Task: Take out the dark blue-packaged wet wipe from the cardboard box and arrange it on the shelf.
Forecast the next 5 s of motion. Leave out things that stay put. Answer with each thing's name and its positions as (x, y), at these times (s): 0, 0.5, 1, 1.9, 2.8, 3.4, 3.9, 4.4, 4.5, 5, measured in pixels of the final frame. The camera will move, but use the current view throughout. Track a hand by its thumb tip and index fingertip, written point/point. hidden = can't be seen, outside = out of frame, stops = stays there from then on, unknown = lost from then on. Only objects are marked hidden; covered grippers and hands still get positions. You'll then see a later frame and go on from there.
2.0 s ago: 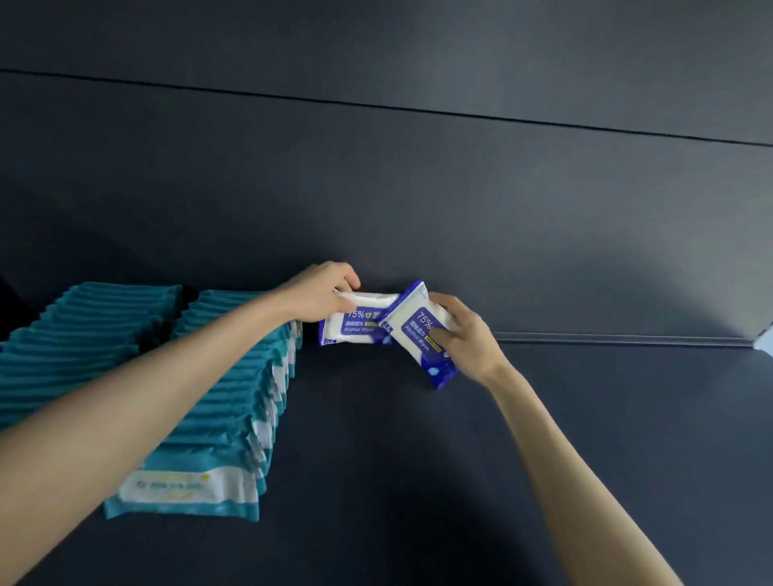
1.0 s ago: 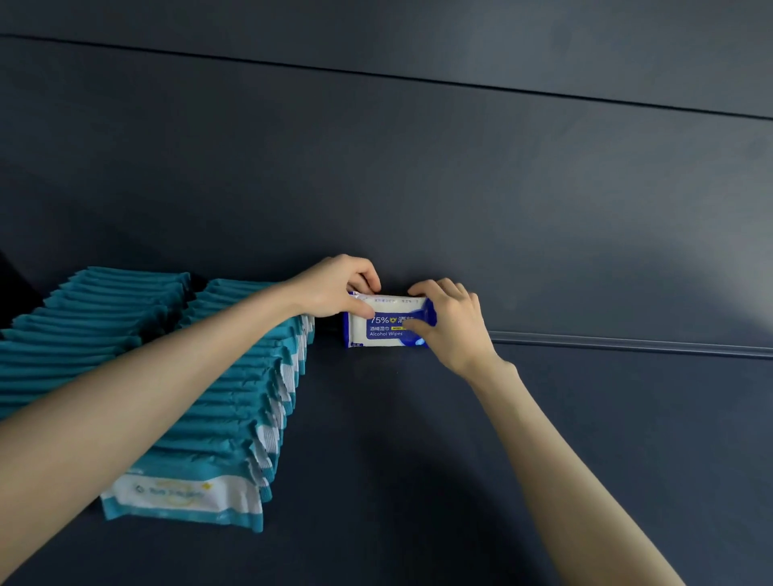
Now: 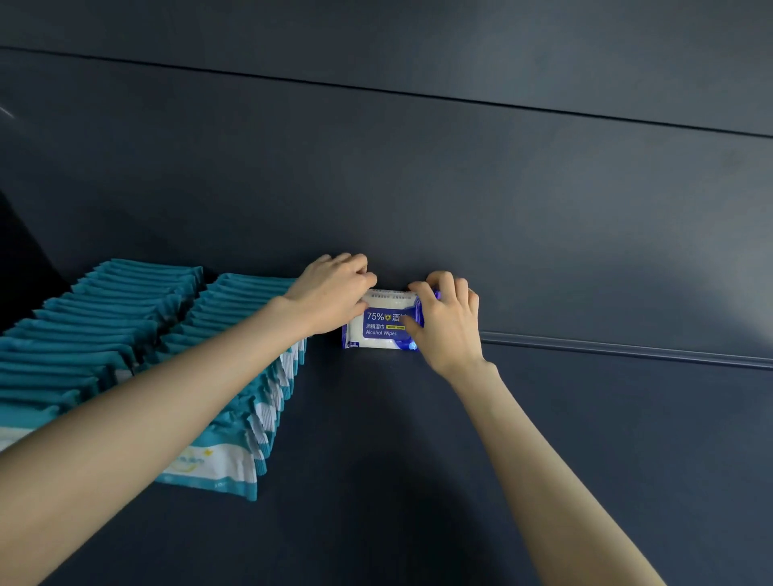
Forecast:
left hand: (371, 296)/(370, 277) (399, 391)/(401, 344) outside unknown
right hand: (407, 319)/(417, 291) (483, 398)/(500, 369) outside unknown

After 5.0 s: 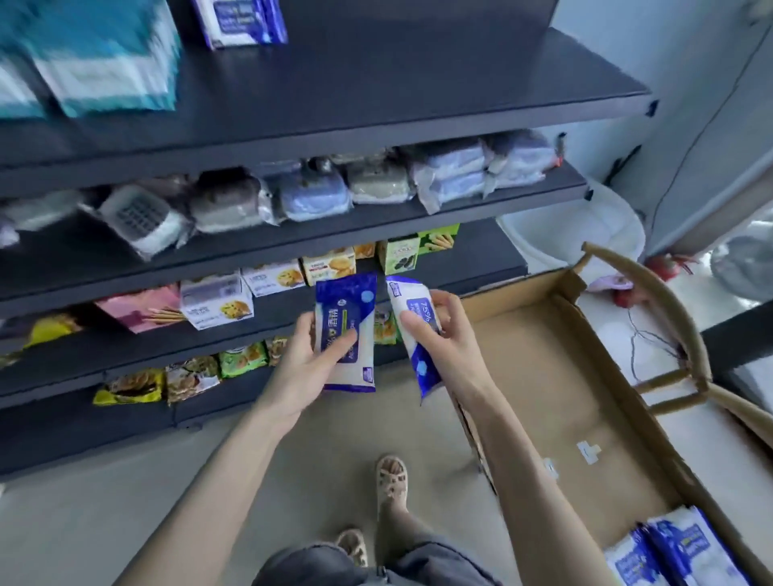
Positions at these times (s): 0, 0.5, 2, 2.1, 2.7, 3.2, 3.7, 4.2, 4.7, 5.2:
blue and white wet wipe pack: (345, 332) (251, 61) hidden hidden hidden hidden hidden hidden hidden hidden
blue and white wet wipe pack: (417, 335) (330, 92) (237, 23) stops
left hand: (355, 329)/(343, 313) (250, 92)/(234, 56) (213, 8)/outside (214, 6)/outside (220, 10)/outside outside outside (447, 345)/(463, 322) (607, 531)/(633, 514) (701, 552)/(709, 540)
right hand: (398, 314)/(416, 299) (342, 93)/(340, 50) (244, 18)/outside (250, 21)/outside (249, 17)/outside outside (347, 13)/(363, 3) (483, 387)/(497, 378) outside outside

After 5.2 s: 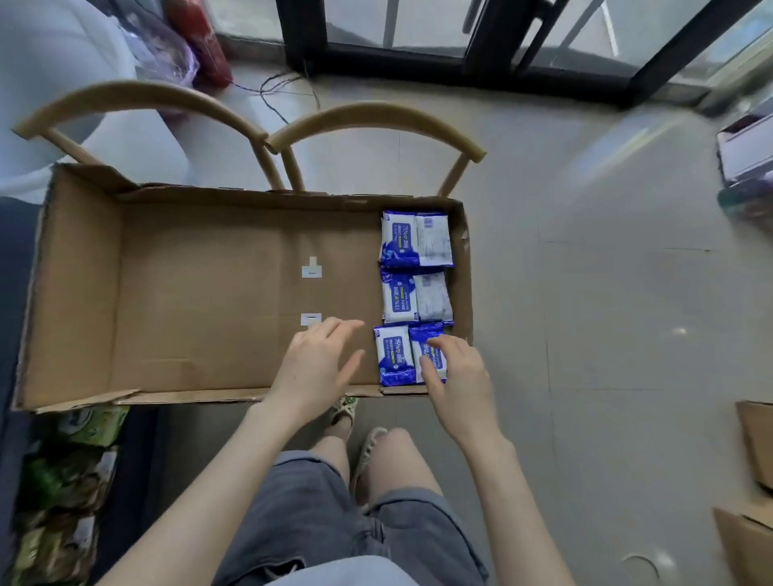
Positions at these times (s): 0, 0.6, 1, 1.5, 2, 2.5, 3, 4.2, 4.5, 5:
blue and white wet wipe pack: (394, 355) (394, 355) (394, 355) (393, 349) (340, 363) outside hidden hidden hidden hidden
blue and white wet wipe pack: (429, 350) (429, 350) (429, 350) (426, 350) (404, 329) (139, 490) outside hidden hidden hidden
left hand: (360, 345)/(361, 318) (400, 336)/(393, 326) (397, 350)/(372, 348) (389, 346)/(380, 350) (338, 361)/(333, 361) outside unknown
right hand: (425, 358)/(429, 342) (436, 335)/(434, 329) (424, 345)/(436, 323) (421, 339)/(433, 325) (414, 319)/(418, 311) (162, 477)/(167, 460) outside unknown

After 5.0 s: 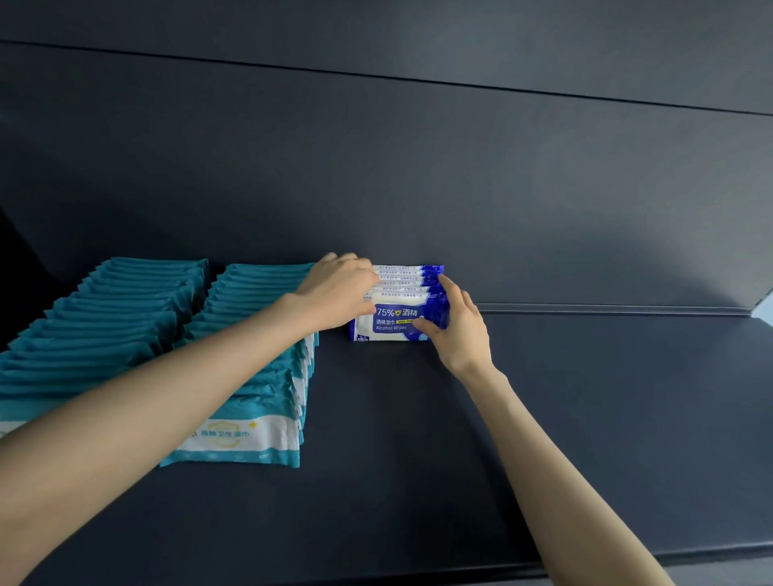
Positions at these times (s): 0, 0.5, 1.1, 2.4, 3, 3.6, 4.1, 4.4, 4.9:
left hand: (380, 301)/(377, 277) (398, 297)/(392, 271) outside unknown
right hand: (416, 316)/(444, 272) (447, 304)/(463, 274) outside unknown

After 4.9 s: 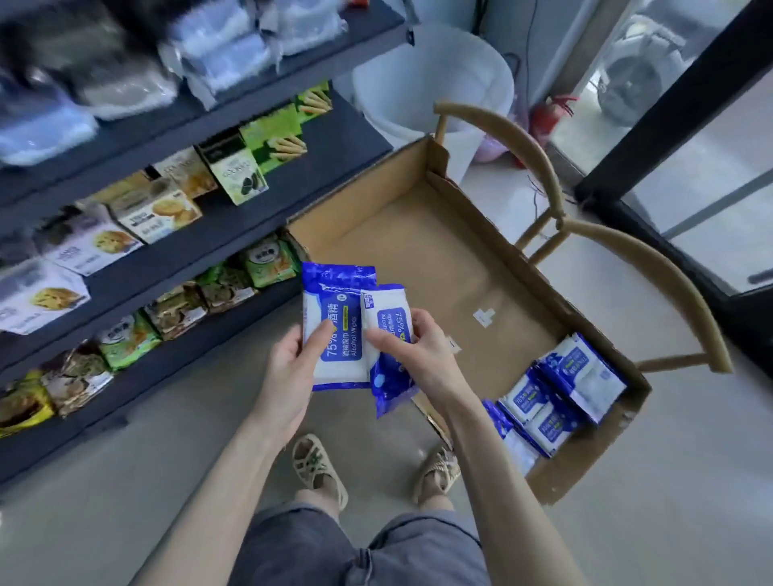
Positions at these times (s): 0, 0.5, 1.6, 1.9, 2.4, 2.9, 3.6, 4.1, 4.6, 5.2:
blue and white wet wipe pack: (338, 326) outside outside outside hidden hidden hidden hidden hidden hidden
blue and white wet wipe pack: (389, 347) (59, 194) outside outside outside outside outside stops
left hand: (333, 323)/(344, 315) outside outside outside outside outside outside outside (226, 390)/(257, 342) (481, 434)/(503, 408)
right hand: (367, 332)/(385, 321) (56, 196)/(26, 145) outside outside outside outside outside outside (282, 413)/(304, 399) (512, 490)/(529, 482)

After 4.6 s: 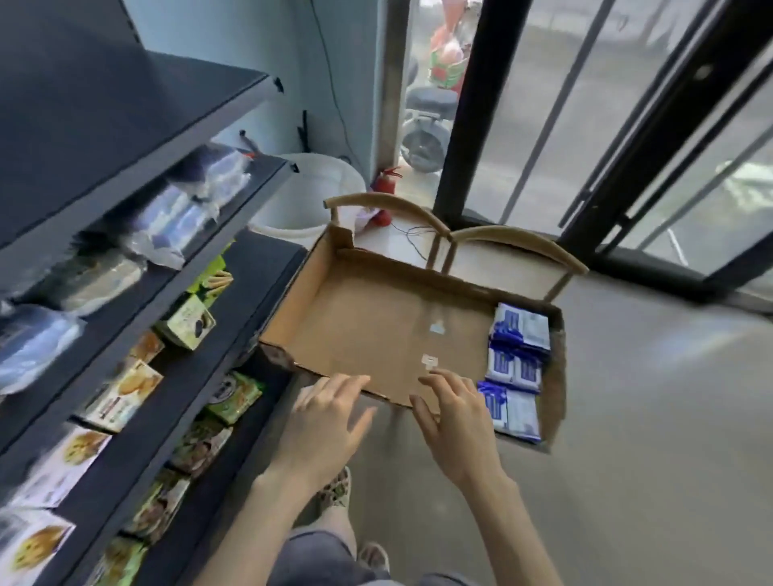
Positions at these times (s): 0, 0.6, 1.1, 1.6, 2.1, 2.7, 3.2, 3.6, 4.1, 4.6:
blue and white wet wipe pack: (493, 406) (493, 406) (493, 406) (493, 406) (488, 402) (517, 378) (511, 344) (407, 364) (83, 382) outside
blue and white wet wipe pack: (523, 414) (523, 414) (523, 414) (523, 414) (516, 413) (532, 368) (534, 331) (432, 336) (175, 334) outside
left hand: (377, 399)/(373, 364) (515, 358)/(513, 339) (512, 360)/(508, 355) (500, 401)/(480, 393) (490, 398)/(481, 397) (513, 367)/(512, 366) (515, 344)/(505, 339) (416, 382)/(402, 364) (86, 409)/(62, 405) outside
right hand: (413, 399)/(418, 386) (551, 382)/(555, 374) (551, 363)/(551, 362) (522, 403)/(533, 397) (516, 407)/(524, 404) (533, 359)/(522, 365) (528, 336)/(521, 325) (429, 326)/(417, 313) (185, 320)/(185, 299) outside

